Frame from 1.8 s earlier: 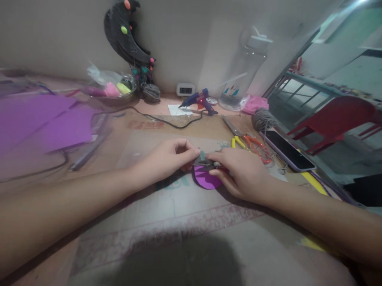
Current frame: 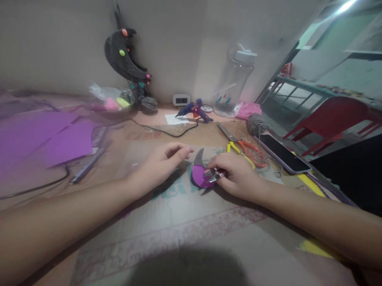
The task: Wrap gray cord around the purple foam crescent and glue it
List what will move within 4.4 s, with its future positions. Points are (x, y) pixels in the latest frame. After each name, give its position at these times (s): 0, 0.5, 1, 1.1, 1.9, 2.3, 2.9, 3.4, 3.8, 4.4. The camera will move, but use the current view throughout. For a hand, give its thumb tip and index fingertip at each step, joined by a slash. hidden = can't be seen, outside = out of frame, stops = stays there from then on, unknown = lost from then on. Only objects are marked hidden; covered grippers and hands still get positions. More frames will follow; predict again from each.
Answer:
purple foam crescent: (201, 178) (199, 185) (199, 184) (199, 185) (206, 187) stops
pink thread snips: (215, 177) (213, 183) (213, 183) (213, 183) (205, 171) stops
gray cord: (199, 159) (196, 165) (196, 164) (196, 165) stops
left hand: (190, 150)/(193, 152) (194, 155)/(195, 158) (180, 148)/(188, 136) (188, 151)/(193, 155) (194, 159)/(187, 173) stops
right hand: (217, 173)/(207, 173) (213, 178)/(206, 180) (214, 177)/(206, 178) (214, 178)/(206, 179) (206, 175)/(203, 168) stops

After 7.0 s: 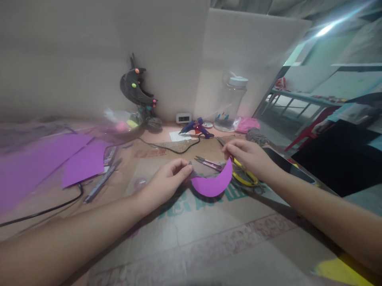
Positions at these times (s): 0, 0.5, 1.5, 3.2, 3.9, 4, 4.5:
purple foam crescent: (213, 186) (212, 187) (208, 178) (212, 182) (203, 176) (204, 174) (206, 178)
blue hot glue gun: (195, 127) (195, 127) (252, 160) hidden (251, 171) (255, 163) (238, 176)
gray cord: (196, 173) (195, 173) (193, 171) (189, 168) (194, 171) (197, 172) (195, 175)
left hand: (193, 166)/(191, 173) (194, 167)/(191, 174) (191, 164)/(188, 170) (187, 162)/(188, 171) (185, 160)/(183, 168) (186, 160)/(184, 168) (188, 163)/(186, 170)
right hand: (226, 144)/(223, 153) (201, 134)/(202, 126) (236, 167)/(237, 163) unknown

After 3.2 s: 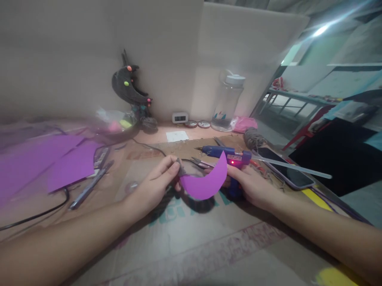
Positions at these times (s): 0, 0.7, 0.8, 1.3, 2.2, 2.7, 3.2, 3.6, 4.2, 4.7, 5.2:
purple foam crescent: (207, 187) (198, 179) (199, 177) (200, 182) (197, 183) (197, 182) (196, 182) (196, 182) (204, 186) (209, 194) (208, 192)
blue hot glue gun: hidden (247, 177) (252, 168) (234, 181) (231, 184) (230, 184) (230, 184) (230, 184) (250, 154) (207, 135) (190, 127)
gray cord: (182, 172) (189, 174) (191, 175) (190, 178) (188, 177) (188, 176) (188, 177) (188, 176) (193, 183) (194, 186) (194, 186)
left hand: (180, 164)/(182, 174) (178, 162)/(177, 171) (179, 163)/(178, 171) (182, 165)/(180, 173) (182, 166)/(180, 174) (183, 166)/(181, 173) (183, 166)/(180, 174) (182, 166)/(180, 173) (184, 168)/(181, 175) (188, 173)/(185, 180) (188, 171)/(185, 179)

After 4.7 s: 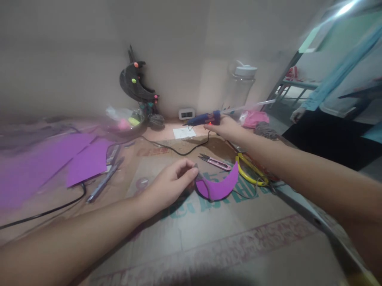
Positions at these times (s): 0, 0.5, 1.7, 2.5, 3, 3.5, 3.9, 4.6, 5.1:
purple foam crescent: (220, 190) (219, 188) (214, 177) (221, 191) (223, 197) (223, 198) (215, 173) (220, 172) (219, 173)
blue hot glue gun: (217, 130) (198, 123) stops
gray cord: (204, 182) (204, 182) (203, 164) (200, 172) (201, 178) (201, 178) (191, 164) (193, 168) (192, 168)
left hand: (198, 169)/(195, 176) (197, 167)/(195, 175) (192, 160)/(190, 169) (197, 166)/(192, 175) (200, 171)/(197, 178) (199, 172)/(196, 179) (191, 159)/(188, 166) (200, 175)/(197, 164) (199, 174)/(197, 171)

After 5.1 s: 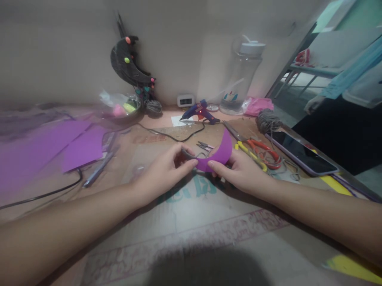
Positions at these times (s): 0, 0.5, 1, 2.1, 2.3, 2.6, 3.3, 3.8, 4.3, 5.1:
purple foam crescent: (217, 160) (218, 157) (219, 155) (198, 185) (199, 182) (197, 176) (200, 179) (202, 178) (201, 180) (201, 186)
blue hot glue gun: (199, 111) (199, 111) (199, 111) (199, 111) (199, 111) (199, 111) (199, 111) (198, 109) (225, 102) (244, 171)
gray cord: (189, 155) (189, 153) (191, 150) (199, 167) (200, 165) (201, 164) (196, 205) (197, 205) (199, 205) (198, 213)
left hand: (196, 160)/(194, 158) (197, 160)/(197, 153) (187, 144)/(188, 154) (190, 150)/(185, 159) (189, 148)/(185, 157) (184, 146)/(181, 155) (188, 148)/(184, 158) (189, 148)/(184, 159) (189, 148)/(184, 160) (192, 153)/(185, 162)
right hand: (209, 163)/(214, 172) (210, 160)/(214, 168) (212, 159)/(216, 167) (218, 169)/(208, 159) (209, 165)/(203, 152) (229, 166)/(231, 169) (237, 143)/(232, 143) (199, 120)/(203, 116) (217, 116)/(218, 121) (224, 183)/(233, 177)

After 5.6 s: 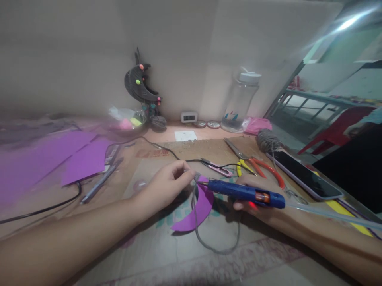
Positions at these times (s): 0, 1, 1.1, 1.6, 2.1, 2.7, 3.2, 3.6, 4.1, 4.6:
purple foam crescent: (204, 207) (202, 207) (202, 208) (203, 206) (203, 206) (206, 209) (206, 208) (207, 209) (207, 208) (206, 190)
blue hot glue gun: (248, 194) (247, 194) (246, 194) (248, 193) (250, 191) (254, 176) (222, 119) (198, 123) (197, 127) (197, 127)
gray cord: (201, 239) (201, 239) (201, 240) (201, 240) (201, 241) (201, 242) (201, 242) (200, 239) (202, 243) (207, 220)
left hand: (196, 171)/(188, 180) (196, 172)/(189, 181) (196, 172)/(189, 181) (196, 171)/(189, 180) (196, 171)/(189, 181) (196, 172)/(189, 182) (197, 173)/(191, 182) (198, 172)/(191, 183) (197, 173)/(190, 183) (191, 161)/(186, 173)
right hand: (228, 203)/(235, 198) (227, 203)/(236, 199) (227, 203)/(236, 200) (228, 199)/(237, 197) (229, 196)/(239, 195) (237, 183)/(243, 182) (218, 128)/(219, 124) (199, 127)/(201, 131) (212, 135)/(214, 123) (216, 255)/(218, 224)

